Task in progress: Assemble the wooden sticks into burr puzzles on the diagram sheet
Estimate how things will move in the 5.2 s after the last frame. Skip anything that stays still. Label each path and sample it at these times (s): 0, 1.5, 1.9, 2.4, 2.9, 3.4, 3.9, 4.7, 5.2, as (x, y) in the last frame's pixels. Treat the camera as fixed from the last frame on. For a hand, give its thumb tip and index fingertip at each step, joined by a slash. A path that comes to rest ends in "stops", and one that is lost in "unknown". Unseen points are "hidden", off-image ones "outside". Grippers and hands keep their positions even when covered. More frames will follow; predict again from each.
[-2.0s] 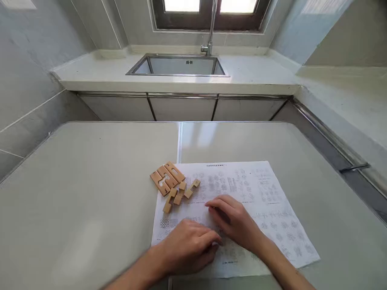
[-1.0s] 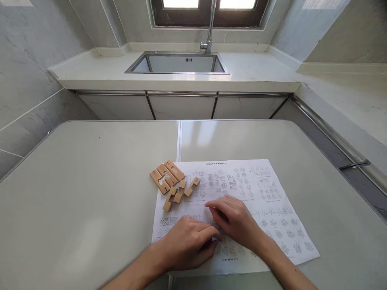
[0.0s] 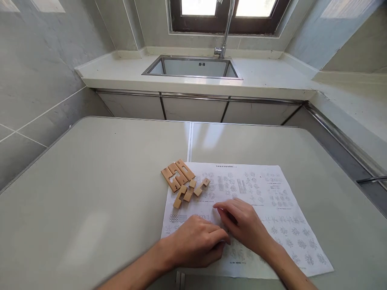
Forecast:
flat wooden slat with side notch: (170, 180) hidden hidden hidden (161, 175) hidden hidden (155, 171) (216, 206)
flat wooden slat with side notch: (178, 173) (178, 173) (172, 170) (170, 170) (164, 171) (169, 166) (169, 166) (160, 168) (229, 205)
flat wooden slat with closed slot: (185, 170) (185, 170) (180, 166) (177, 164) (173, 161) (176, 161) (175, 161) (167, 163) (239, 201)
left hand: (217, 242)/(225, 246) (175, 173)/(180, 168) (179, 173)/(177, 164) (180, 172)/(174, 157) (178, 174)/(164, 155) (183, 169)/(173, 152) (182, 168)/(173, 153) (175, 172)/(162, 152) (245, 222)/(249, 180)
right hand: (222, 209)/(216, 211) (222, 211)/(215, 211) (221, 210)/(214, 210) (220, 209)/(214, 210) (221, 210)/(214, 213) (221, 210)/(214, 212) (221, 210)/(214, 213) (221, 210)/(214, 213) (252, 194)/(222, 189)

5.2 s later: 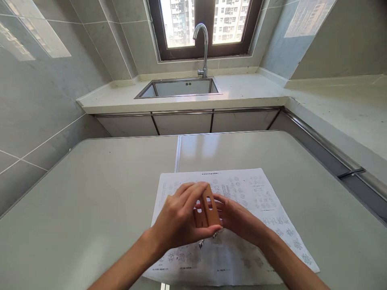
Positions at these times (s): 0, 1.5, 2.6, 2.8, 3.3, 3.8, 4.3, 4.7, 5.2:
flat wooden slat with side notch: (193, 213) (215, 197) (211, 199) (214, 201) stops
flat wooden slat with side notch: (201, 210) (228, 200) (205, 189) stops
flat wooden slat with closed slot: (210, 206) (235, 199) (246, 189) (238, 192) (231, 193) (229, 192) stops
left hand: (220, 227)/(215, 186) (219, 204)/(218, 210) (207, 200)/(210, 210) (210, 203)/(216, 213) (213, 203)/(218, 213) (212, 202)/(218, 212) (214, 207)/(222, 210) stops
right hand: (224, 199)/(202, 197) (223, 192)/(222, 197) (241, 180)/(237, 173) (242, 177)/(228, 180) (233, 184)/(220, 182) (230, 185)/(220, 179) (229, 187)/(218, 179) (230, 188)/(216, 181) (236, 194)/(222, 177)

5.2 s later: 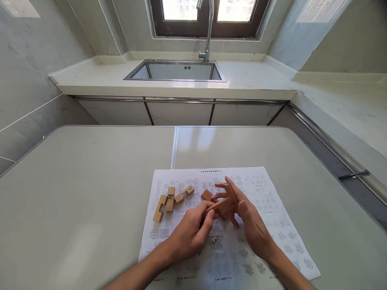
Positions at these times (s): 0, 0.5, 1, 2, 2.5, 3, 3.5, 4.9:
flat wooden slat with closed slot: (233, 198) (234, 200) (233, 199) (226, 198) (221, 193) (217, 200) stops
left hand: (216, 213)/(226, 214) (216, 213)/(223, 215) (217, 214)/(223, 217) (216, 211)/(222, 216) (213, 206)/(214, 217) (214, 207)/(221, 212) (214, 208)/(224, 201) (215, 209)/(223, 208)
right hand: (243, 200)/(226, 179) (227, 204)/(226, 179) (225, 205)/(223, 179) (222, 209)/(220, 183) (222, 209)/(220, 186) (222, 210)/(217, 190) stops

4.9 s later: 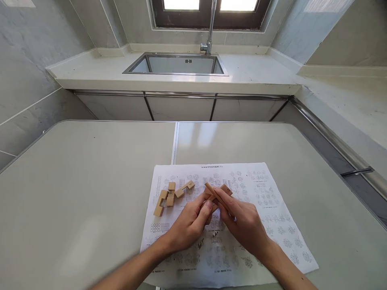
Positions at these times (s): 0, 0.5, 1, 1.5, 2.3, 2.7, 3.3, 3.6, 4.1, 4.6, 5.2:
flat wooden slat with side notch: (215, 200) (200, 182) (201, 183) (200, 183) (202, 186) (204, 192) (205, 194) (209, 195) (208, 194) (210, 195) (215, 200)
flat wooden slat with side notch: (210, 195) (210, 195) (210, 195) (211, 200) (231, 190) (234, 190) (237, 190) (225, 190) (220, 191) (216, 191) (212, 194)
flat wooden slat with closed slot: (216, 196) (202, 181) (202, 181) (202, 181) (204, 185) (205, 192) (208, 188) (209, 188) (209, 188) (213, 189) (219, 195)
left hand: (215, 203)/(224, 202) (198, 187)/(203, 192) (199, 188)/(200, 198) (199, 187)/(200, 198) (200, 187)/(202, 199) (200, 187)/(197, 204) (207, 190)/(213, 199) (210, 194)/(213, 202) (208, 194)/(210, 206) (211, 197)/(215, 207) (214, 211)/(215, 220)
right hand: (222, 203)/(216, 187) (223, 197)/(221, 183) (217, 202)/(216, 195) (217, 202)/(218, 200) (236, 188)/(237, 203) (238, 186)/(238, 195) (246, 182)/(236, 184) (236, 191)/(229, 187) (230, 194)/(224, 189) (226, 195)/(219, 197) (223, 199)/(215, 203)

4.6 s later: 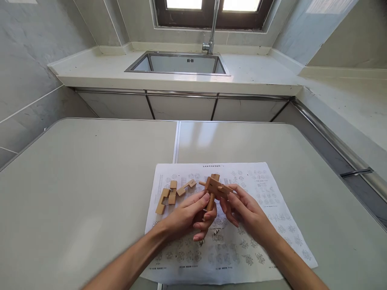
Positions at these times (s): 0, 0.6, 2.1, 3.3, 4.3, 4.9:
flat wooden slat with side notch: (212, 193) (216, 197) (238, 171) (268, 164) stops
flat wooden slat with side notch: (218, 189) (215, 192) (238, 171) (268, 163) stops
flat wooden slat with closed slot: (215, 188) (221, 193) (238, 171) (269, 164) stops
left hand: (212, 195)/(217, 205) (216, 208)/(216, 218) (219, 207)/(219, 217) (221, 208)/(216, 213) stops
right hand: (228, 193)/(220, 196) (224, 197)/(217, 202) (245, 180)/(249, 192) (263, 173)/(266, 176) (232, 184)/(234, 193) (232, 185)/(234, 194)

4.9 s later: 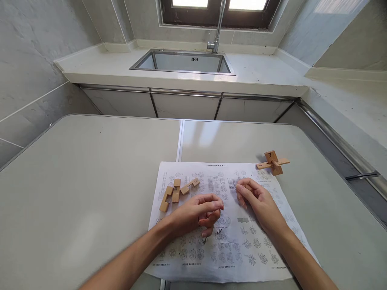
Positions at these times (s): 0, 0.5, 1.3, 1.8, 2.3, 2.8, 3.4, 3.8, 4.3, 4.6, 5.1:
pale notched wooden stick: (166, 199) (166, 199) (166, 199) (166, 199) (166, 199) (166, 199) (166, 199) (166, 199) (183, 202) (193, 205) (210, 208)
pale notched wooden stick: (176, 191) (176, 191) (176, 191) (176, 191) (176, 191) (176, 191) (176, 191) (176, 191) (176, 191) (176, 195) (212, 201)
pale notched wooden stick: (190, 186) (190, 186) (190, 186) (190, 186) (190, 186) (190, 186) (190, 186) (190, 186) (190, 186) (190, 186) (218, 199)
left hand: (227, 206)/(222, 211) (227, 205)/(221, 210) (226, 206)/(222, 211) (226, 206)/(222, 211) (227, 206)/(222, 211) (227, 206)/(222, 211) (226, 206)/(222, 211) (233, 216)/(224, 220) (190, 209)/(188, 184) (194, 212)/(197, 183) (229, 219)/(229, 186)
right hand: (236, 184)/(238, 193) (236, 184)/(237, 192) (235, 184)/(237, 192) (236, 184)/(236, 192) (235, 184)/(236, 192) (235, 184)/(236, 193) (236, 184)/(236, 193) (235, 185)/(236, 193) (234, 188)/(234, 195) (235, 188)/(234, 194) (232, 190)/(231, 191)

